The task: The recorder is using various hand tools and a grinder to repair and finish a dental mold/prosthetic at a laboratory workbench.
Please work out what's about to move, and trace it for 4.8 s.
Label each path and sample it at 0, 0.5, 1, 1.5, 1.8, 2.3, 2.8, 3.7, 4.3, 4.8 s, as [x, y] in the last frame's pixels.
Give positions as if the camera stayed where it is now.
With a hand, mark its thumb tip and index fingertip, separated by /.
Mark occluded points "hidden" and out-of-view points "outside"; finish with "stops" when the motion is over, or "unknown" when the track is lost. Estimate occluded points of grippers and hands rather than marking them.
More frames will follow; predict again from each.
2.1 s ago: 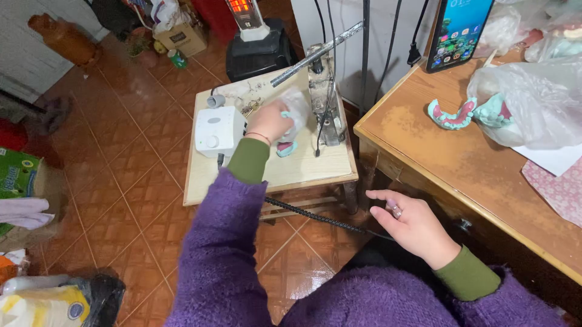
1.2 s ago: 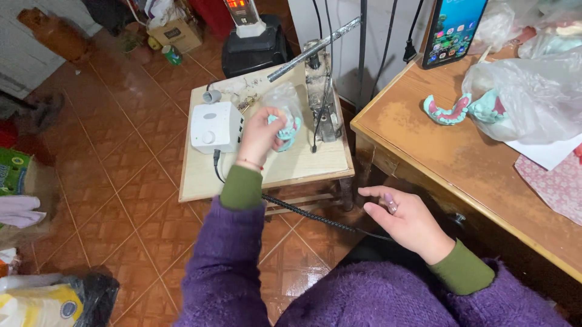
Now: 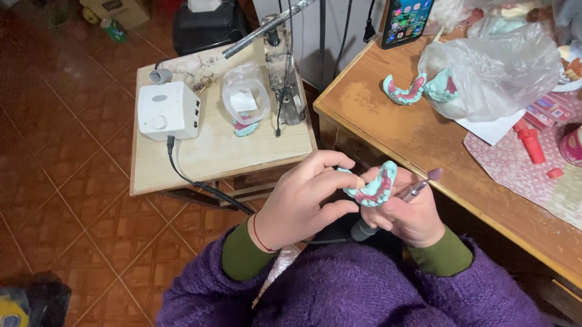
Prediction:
turquoise dental mold with pink prosthetic: [375, 191] [374, 193] [368, 181] [367, 193] [368, 198] [351, 230] [353, 242] [340, 190] [343, 162] [429, 129]
corded rotary grinder handpiece: [393, 205] [387, 206] [376, 202] [379, 205] [381, 208] [385, 211] [388, 213] [354, 204] [350, 189] [368, 204]
left hand: [354, 209]/[355, 183] [356, 214]/[362, 200] [358, 211]/[372, 188] [355, 217]/[364, 188] [351, 219]/[358, 198] [358, 222]/[387, 209] [362, 225]/[389, 224] [205, 121]/[177, 91] [286, 174]/[255, 141] [370, 232]/[350, 168]
right hand: [388, 203]/[366, 182] [393, 200]/[362, 190] [392, 197]/[362, 192] [386, 204]/[368, 204] [382, 210]/[363, 206] [364, 234]/[354, 224] [364, 228]/[366, 226] [354, 191]/[338, 184] [360, 169]/[342, 159] [444, 142]/[424, 136]

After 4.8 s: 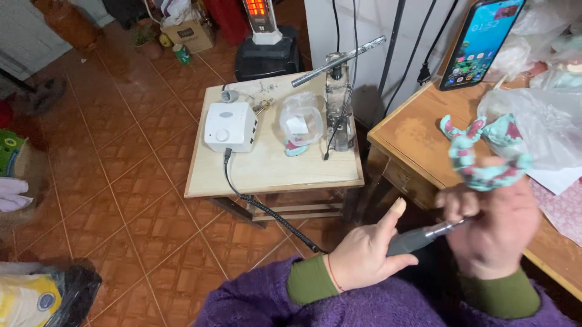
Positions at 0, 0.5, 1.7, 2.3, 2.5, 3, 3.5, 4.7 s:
turquoise dental mold with pink prosthetic: [487, 173] [491, 204] outside outside outside outside outside outside
corded rotary grinder handpiece: [418, 238] [266, 143] [314, 167] stops
left hand: [412, 267]/[396, 200] [273, 156]/[251, 134] outside outside outside outside outside outside
right hand: [504, 187]/[481, 179] [496, 218]/[491, 194] [580, 306]/outside outside outside outside outside outside

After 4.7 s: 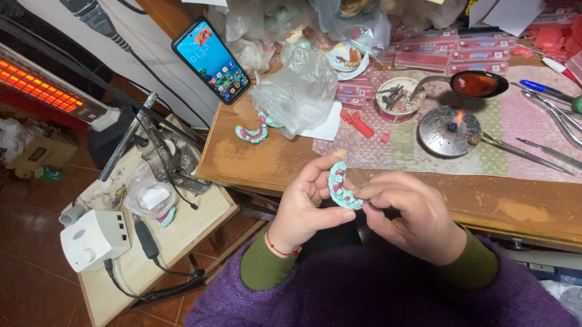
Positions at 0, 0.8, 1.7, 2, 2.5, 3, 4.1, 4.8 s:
turquoise dental mold with pink prosthetic: [342, 189] [342, 187] [346, 186] [347, 187] [346, 188] [347, 186] [352, 182] [347, 175]
left hand: [349, 218]/[343, 155] [355, 205]/[330, 156] [353, 196]/[341, 162] [350, 196]/[342, 164] [347, 197]/[343, 167] [350, 198]/[340, 172] [359, 203]/[329, 156] [347, 188]/[335, 158]
right hand: [361, 207]/[379, 197] [359, 205]/[381, 192] [353, 195]/[376, 190] [350, 195]/[375, 190] [349, 198]/[372, 187] [349, 201]/[375, 192] [370, 193]/[368, 156] [351, 196]/[361, 167]

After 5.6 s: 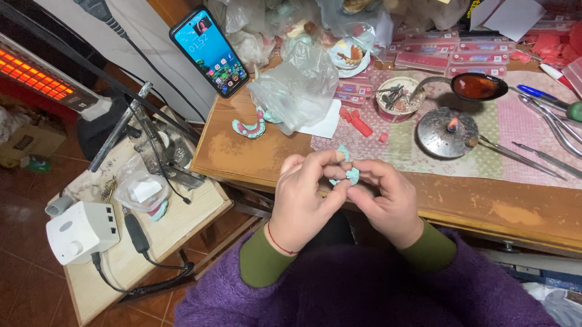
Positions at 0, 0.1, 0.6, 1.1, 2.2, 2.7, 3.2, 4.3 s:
turquoise dental mold with pink prosthetic: [347, 171] [348, 170] [354, 178] [360, 187] [367, 188] [363, 182] [355, 181] [355, 178]
slim metal wax carving knife: [550, 160] [550, 160] [550, 160] [550, 160] [550, 160] [552, 170] [525, 207] [407, 210]
left hand: [344, 180]/[336, 158] [345, 180]/[337, 159] [360, 188]/[344, 162] [365, 209]/[344, 172] [361, 203]/[360, 185] [357, 195]/[361, 176] [355, 201]/[355, 181] [353, 193]/[351, 172]
right hand: [350, 191]/[357, 166] [350, 191]/[357, 166] [365, 187]/[368, 153] [376, 191]/[365, 157] [523, 169]/[527, 160] [563, 183]/[567, 175] [509, 206]/[508, 182] [378, 191]/[392, 188]

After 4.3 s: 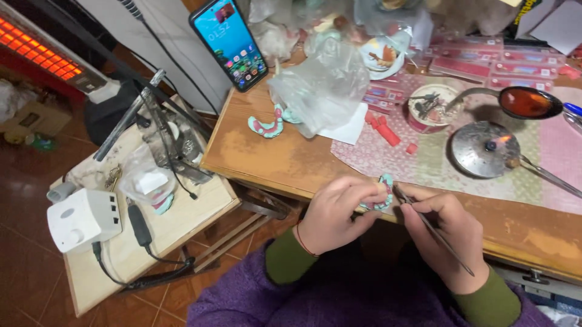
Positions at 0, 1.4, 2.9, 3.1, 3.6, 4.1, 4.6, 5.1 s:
slim metal wax carving knife: [435, 232] [416, 228] [417, 225] [417, 225] stops
left hand: [378, 210]/[380, 189] [371, 208]/[374, 175] stops
right hand: [404, 208]/[420, 207] [391, 207]/[400, 205] [389, 201]/[401, 206] [389, 201]/[399, 205] [389, 201]/[402, 206] stops

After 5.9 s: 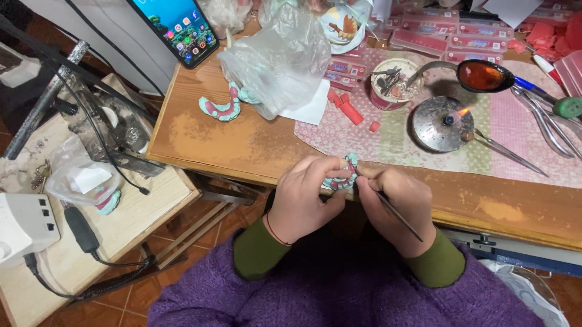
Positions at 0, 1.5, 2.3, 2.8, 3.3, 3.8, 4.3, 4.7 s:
turquoise dental mold with pink prosthetic: [345, 174] [341, 173] [286, 140] [293, 134] [300, 127] [370, 175] [361, 160] [370, 159]
slim metal wax carving knife: [388, 205] [427, 211] [536, 108] [551, 148] stops
left hand: [342, 190]/[341, 162] [337, 190]/[334, 163] [284, 158]/[256, 127] [285, 151]/[258, 114] [294, 142]/[273, 106] [350, 193]/[335, 155] [351, 192]/[342, 157] [357, 182]/[372, 149]
right hand: [358, 182]/[371, 188] [409, 190]/[419, 183] [546, 143]/[538, 143] [316, 217]/[331, 170] outside [415, 209]/[429, 154] [365, 182]/[370, 119] [372, 176]/[376, 118]

